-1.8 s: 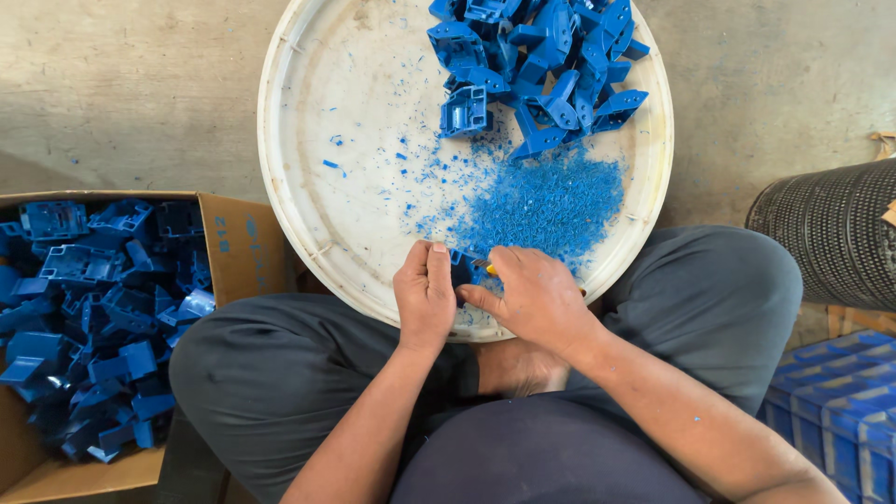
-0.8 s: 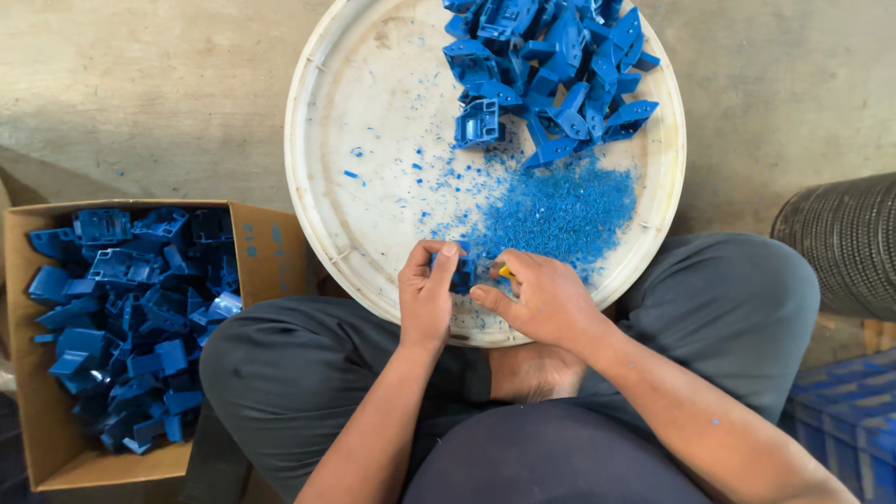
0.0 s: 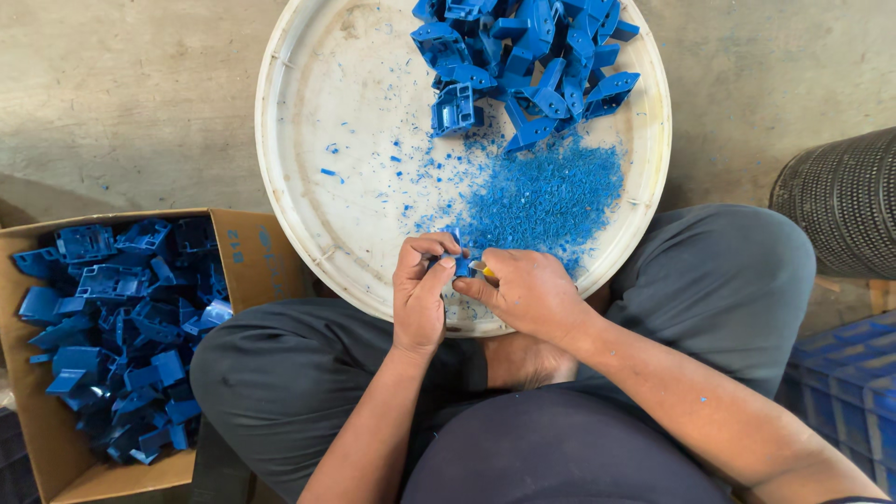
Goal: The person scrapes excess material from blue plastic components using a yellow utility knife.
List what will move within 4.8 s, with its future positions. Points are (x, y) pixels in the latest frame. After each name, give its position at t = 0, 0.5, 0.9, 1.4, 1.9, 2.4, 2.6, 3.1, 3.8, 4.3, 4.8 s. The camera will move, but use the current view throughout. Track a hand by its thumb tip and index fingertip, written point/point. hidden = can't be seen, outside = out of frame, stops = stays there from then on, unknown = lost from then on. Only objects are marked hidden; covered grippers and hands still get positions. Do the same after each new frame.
blue plastic component: (456, 259) (452, 272) (460, 281) (464, 280) (468, 277) stops
left hand: (449, 264)/(441, 255) (439, 247)/(454, 256) (453, 244)/(464, 262) (455, 240)/(464, 261) (457, 237)/(464, 261) (460, 236)/(463, 263) (460, 238)/(463, 263) (458, 237)/(464, 261) (457, 234)/(465, 259) stops
right hand: (457, 288)/(494, 282) (456, 301)/(485, 279) (455, 328)/(482, 276) (457, 327)/(488, 271) (461, 321)/(494, 269) (460, 321)/(492, 273) (461, 319)/(495, 275) (458, 317)/(487, 279) stops

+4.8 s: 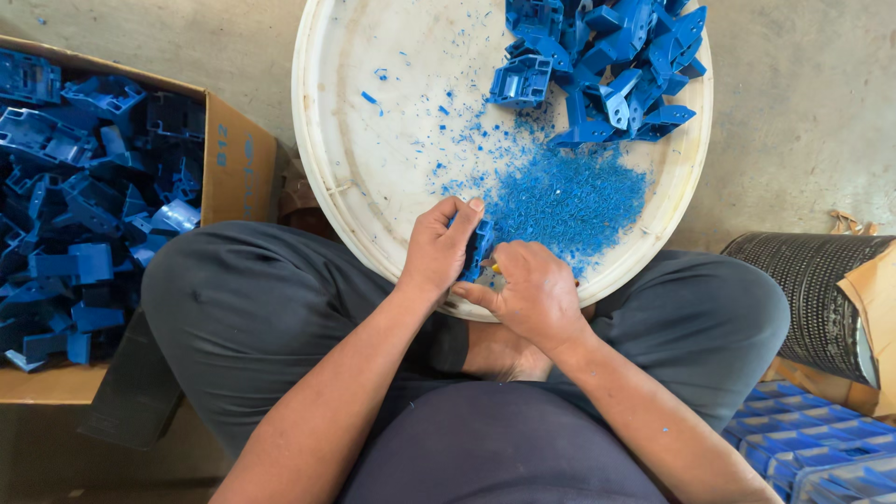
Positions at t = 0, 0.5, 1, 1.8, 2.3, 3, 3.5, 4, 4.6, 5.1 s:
blue plastic component: (476, 249) (478, 250) (478, 247) (473, 229) (477, 227) (479, 259) (485, 234) (482, 234) (483, 237) (480, 245)
yellow utility knife: (497, 267) (502, 259) (500, 270) (507, 257) (505, 264) (500, 228) (515, 238) (533, 249) (523, 249) (526, 257)
left hand: (477, 203)/(475, 231) (479, 203)/(477, 232) (478, 200)/(472, 230) (443, 197)/(456, 213) (446, 197)/(458, 214) (475, 204)/(473, 228) (469, 177)/(467, 210) (488, 183)/(471, 204) (493, 186)/(473, 211) (487, 197)/(469, 216)
right hand: (457, 290)/(499, 272) (461, 293)/(503, 261) (461, 290)/(506, 278) (473, 262)/(502, 266) (473, 257)/(500, 275) (502, 229)/(517, 230) (502, 280)/(506, 272) (489, 289)/(517, 243) (486, 280)/(510, 244) (483, 293)/(514, 257)

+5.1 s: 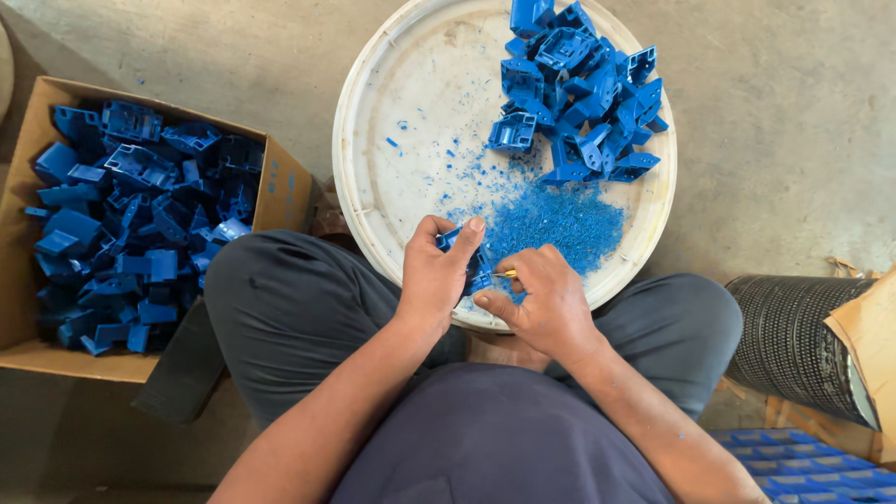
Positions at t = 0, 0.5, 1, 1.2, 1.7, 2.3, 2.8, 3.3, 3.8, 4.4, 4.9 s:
blue plastic component: (472, 263) (472, 274) (471, 280) (471, 282) (470, 281) (480, 292) (481, 288) (481, 283) (482, 278) (464, 265) (469, 277)
yellow utility knife: (511, 274) (499, 290) (509, 287) (516, 295) (514, 279) (529, 280) (507, 268) (489, 259) (520, 261) (518, 276) (501, 267)
left hand: (478, 222)/(463, 240) (489, 236)/(468, 250) (481, 237)/(469, 253) (477, 241)/(465, 256) (482, 244)/(473, 257) (473, 259)/(474, 252) unknown
right hand: (474, 304)/(502, 276) (464, 315)/(508, 295) (467, 319)/(503, 290) (482, 306)/(486, 277) (491, 283)/(489, 288) (490, 319)/(497, 260) unknown

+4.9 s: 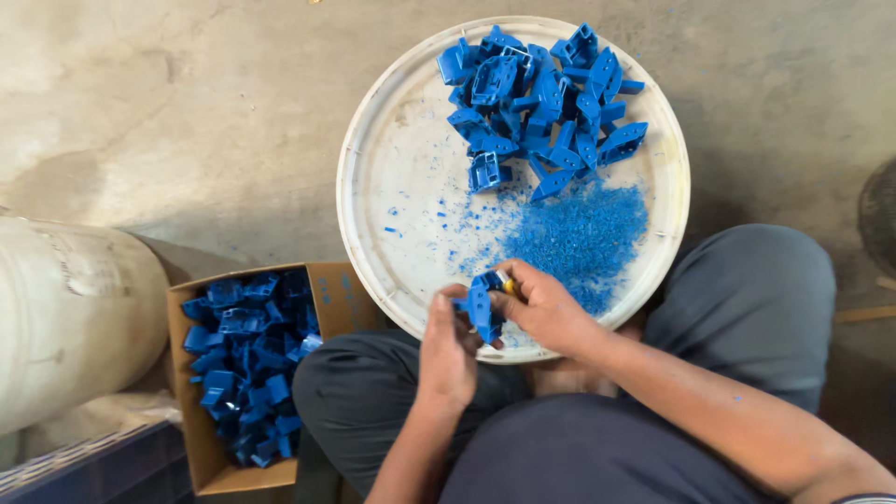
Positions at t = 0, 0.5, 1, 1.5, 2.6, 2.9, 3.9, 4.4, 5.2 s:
blue plastic component: (482, 307) (452, 272) (460, 274) (459, 275) (451, 274) (449, 274) (443, 285) (446, 287) (435, 279)
yellow utility knife: (510, 286) (539, 272) (491, 279) (475, 297) (474, 285) (482, 278) (485, 298) (464, 320) (504, 276)
left hand: (438, 298)/(467, 291) (430, 251)/(428, 259) (448, 243)/(443, 258) (445, 248)/(438, 261) (430, 250)/(429, 263) (428, 249)/(427, 259) (430, 262)/(427, 269) (432, 265)/(427, 273) (414, 262)/(417, 265)
right hand: (485, 301)/(482, 286) (523, 255)/(503, 237) (500, 295)/(494, 291) (487, 309)/(475, 312) (492, 313)/(480, 288) (495, 301)/(481, 276) (496, 313)/(490, 300) (480, 334)/(474, 330) (502, 297)/(508, 297)

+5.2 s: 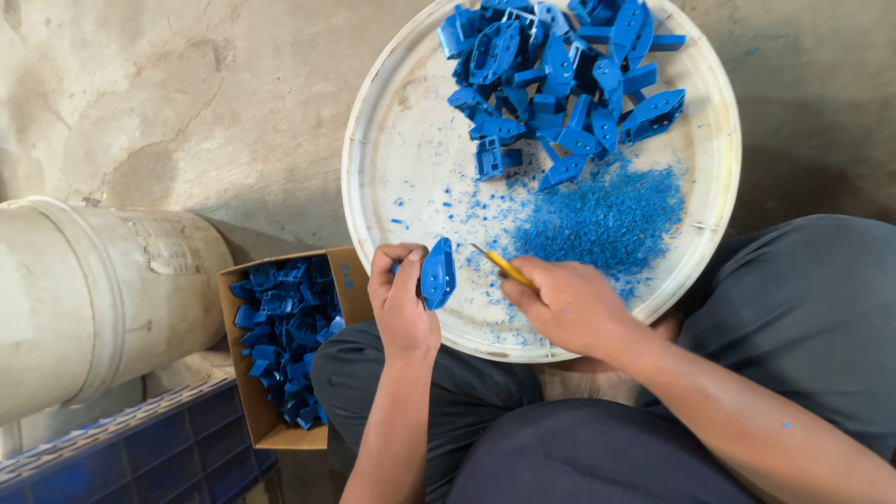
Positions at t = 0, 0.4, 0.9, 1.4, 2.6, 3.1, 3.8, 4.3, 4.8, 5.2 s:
blue plastic component: (435, 273) (481, 295) (438, 296) (448, 299) (444, 300) (437, 294) (442, 303) stops
yellow utility knife: (508, 267) (507, 257) (473, 307) (471, 305) (470, 300) (476, 287) (479, 300) (477, 297) (477, 289) (483, 291)
left hand: (414, 256)/(415, 260) (502, 327)/(483, 272) (474, 337)/(458, 275) (479, 335)/(469, 277) (487, 312)/(459, 277) (483, 309)/(448, 270) (482, 328)/(459, 283) (482, 324)/(458, 285) (482, 310)/(453, 274) (470, 308)/(452, 276)
right hand: (504, 291)/(515, 289) (499, 278)/(507, 275) (490, 315)/(485, 297) (486, 318)/(486, 299) (491, 311)/(484, 292) (493, 300)/(488, 286) (489, 312)/(491, 292) (487, 310)/(491, 294) (487, 300)/(487, 286) (494, 291)/(497, 292)

